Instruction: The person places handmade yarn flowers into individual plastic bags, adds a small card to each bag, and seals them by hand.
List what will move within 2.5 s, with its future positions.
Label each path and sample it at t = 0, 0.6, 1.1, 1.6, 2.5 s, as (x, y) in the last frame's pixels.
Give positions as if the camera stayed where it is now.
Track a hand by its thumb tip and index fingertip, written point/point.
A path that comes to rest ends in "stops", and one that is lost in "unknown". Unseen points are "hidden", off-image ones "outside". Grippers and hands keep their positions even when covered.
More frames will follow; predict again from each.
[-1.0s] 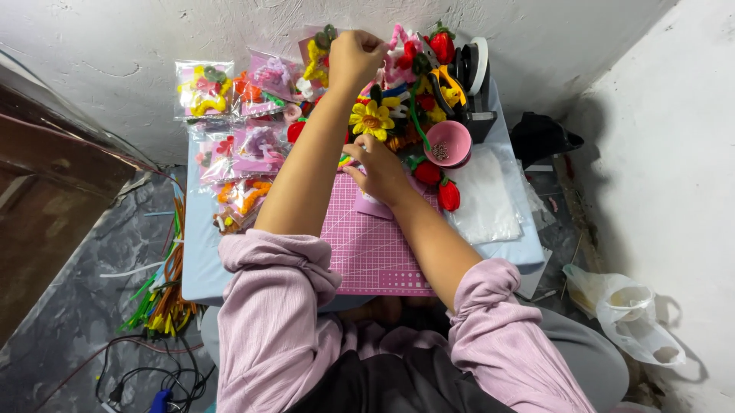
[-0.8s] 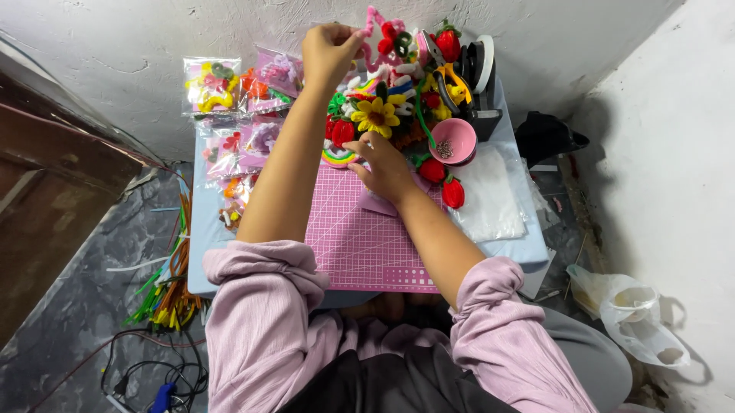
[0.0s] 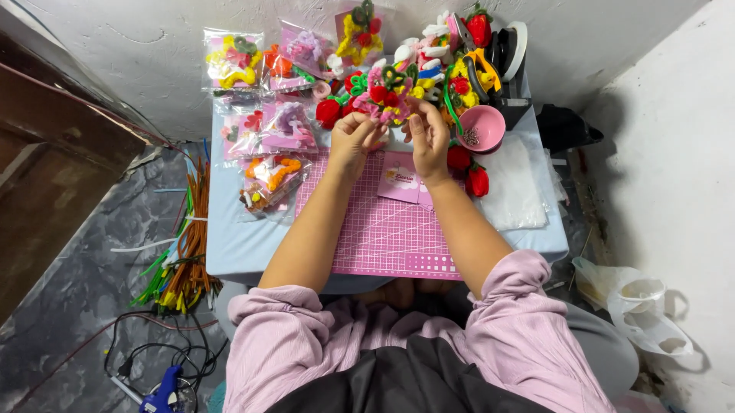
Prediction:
pink star-shaped yarn ornament with red flower: (385, 98) (383, 120) (389, 139) (393, 142) (385, 140)
left hand: (381, 118)/(375, 121) (383, 121)/(374, 100) (399, 139)/(393, 123) (402, 148)/(398, 133) (392, 137)/(369, 147)
right hand: (414, 114)/(408, 99) (386, 124)/(390, 130) (389, 123)/(396, 122) (397, 118)/(397, 127) (392, 135)/(419, 85)

